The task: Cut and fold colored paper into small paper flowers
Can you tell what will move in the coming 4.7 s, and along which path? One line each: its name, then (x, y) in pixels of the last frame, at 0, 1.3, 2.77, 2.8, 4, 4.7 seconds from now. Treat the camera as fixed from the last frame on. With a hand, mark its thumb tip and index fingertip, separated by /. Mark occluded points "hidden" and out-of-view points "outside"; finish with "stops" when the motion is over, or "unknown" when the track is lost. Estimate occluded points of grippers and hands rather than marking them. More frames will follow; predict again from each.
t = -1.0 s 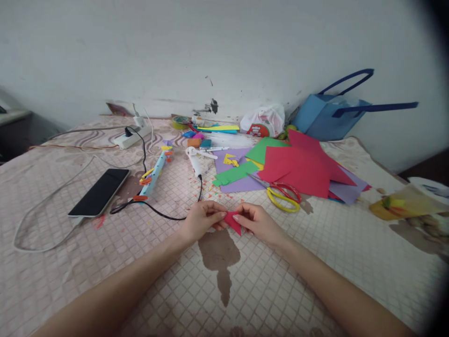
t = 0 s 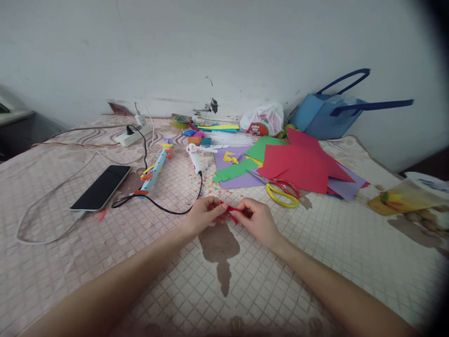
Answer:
left hand: (231, 205)/(226, 209) (225, 212)/(227, 207) (230, 209)/(223, 202) (230, 209)/(222, 201) (233, 215)/(227, 204) (234, 213)/(229, 213)
right hand: (233, 211)/(239, 217) (240, 208)/(239, 205) (232, 212)/(236, 206) (232, 211)/(236, 204) (233, 211)/(235, 215) (237, 209)/(240, 215)

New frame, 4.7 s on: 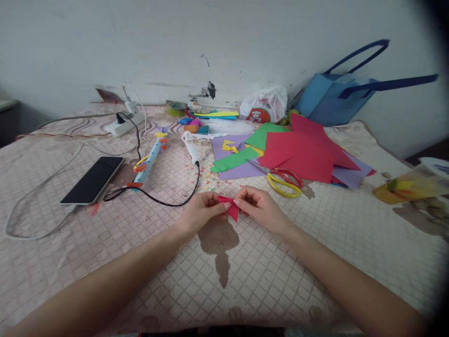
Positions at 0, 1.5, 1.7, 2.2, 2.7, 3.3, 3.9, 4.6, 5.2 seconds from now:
left hand: (233, 205)/(228, 204) (225, 194)/(224, 201) (218, 186)/(223, 199) (229, 198)/(227, 207) (236, 212)/(234, 219) (239, 215)/(235, 223) (242, 227)/(237, 226) (230, 200)/(226, 208) (222, 191)/(219, 202)

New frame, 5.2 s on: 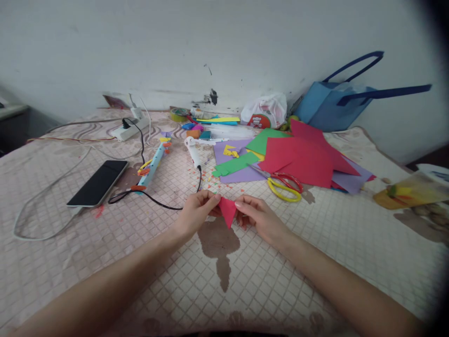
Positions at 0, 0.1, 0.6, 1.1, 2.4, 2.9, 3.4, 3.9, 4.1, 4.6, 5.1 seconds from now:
small red paper piece: (227, 210) (227, 210) (228, 206) (229, 205) (231, 207) (230, 207) (230, 202) stops
left hand: (223, 195)/(220, 205) (225, 195)/(222, 205) (236, 214)/(231, 220) (237, 216)/(232, 223) (233, 208)/(229, 215) (229, 203)/(228, 207) (226, 203)/(223, 199) (225, 204)/(230, 197) (225, 207)/(228, 200) (222, 199)/(229, 198) (225, 206)/(230, 198)
right hand: (236, 202)/(237, 213) (235, 205)/(238, 213) (235, 204)/(239, 212) (233, 207)/(238, 214) (234, 205)/(240, 213) (235, 206)/(242, 213) (244, 200)/(237, 199) (240, 206)/(237, 199) (239, 207)/(237, 201) (241, 207)/(238, 204) (244, 207)/(238, 204)

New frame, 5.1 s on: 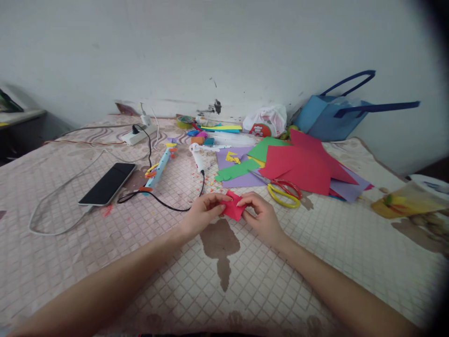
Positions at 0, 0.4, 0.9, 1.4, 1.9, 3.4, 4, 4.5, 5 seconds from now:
small red paper piece: (234, 206) (233, 201) (233, 200) (233, 201) (232, 205) (230, 206) (231, 218) (230, 220) (232, 214)
left hand: (227, 208)/(232, 201) (223, 208)/(231, 196) (221, 207)/(231, 198) (227, 212)/(231, 202) (225, 214)/(229, 206) (233, 210)/(226, 202) (232, 210)/(229, 216) stops
right hand: (244, 211)/(239, 207) (243, 211)/(239, 202) (244, 209)/(242, 203) (242, 210)/(241, 205) (244, 211)/(239, 203) (237, 208)/(237, 205) (234, 212)/(236, 217) (233, 213)/(235, 209) (236, 210)/(239, 205)

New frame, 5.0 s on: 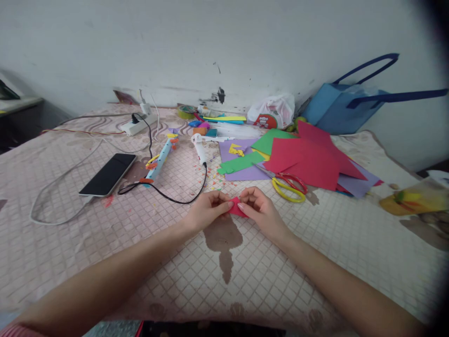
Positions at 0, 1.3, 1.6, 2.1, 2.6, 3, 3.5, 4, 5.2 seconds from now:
small red paper piece: (236, 208) (232, 202) stops
right hand: (239, 204)/(242, 199) (244, 207)/(239, 200) (240, 208)/(236, 207) (238, 204)/(239, 205) stops

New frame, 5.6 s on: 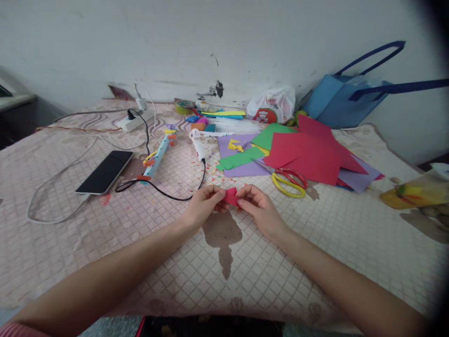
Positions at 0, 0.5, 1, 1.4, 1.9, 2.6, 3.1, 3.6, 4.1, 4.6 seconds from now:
left hand: (228, 191)/(227, 197) (232, 199)/(228, 201) (231, 194)/(228, 201) (227, 189)/(229, 201) (231, 194)/(226, 199) (235, 203)/(228, 200) (234, 200)/(231, 199) (233, 201)/(231, 203) (236, 205)/(232, 208) (232, 197)/(227, 202)

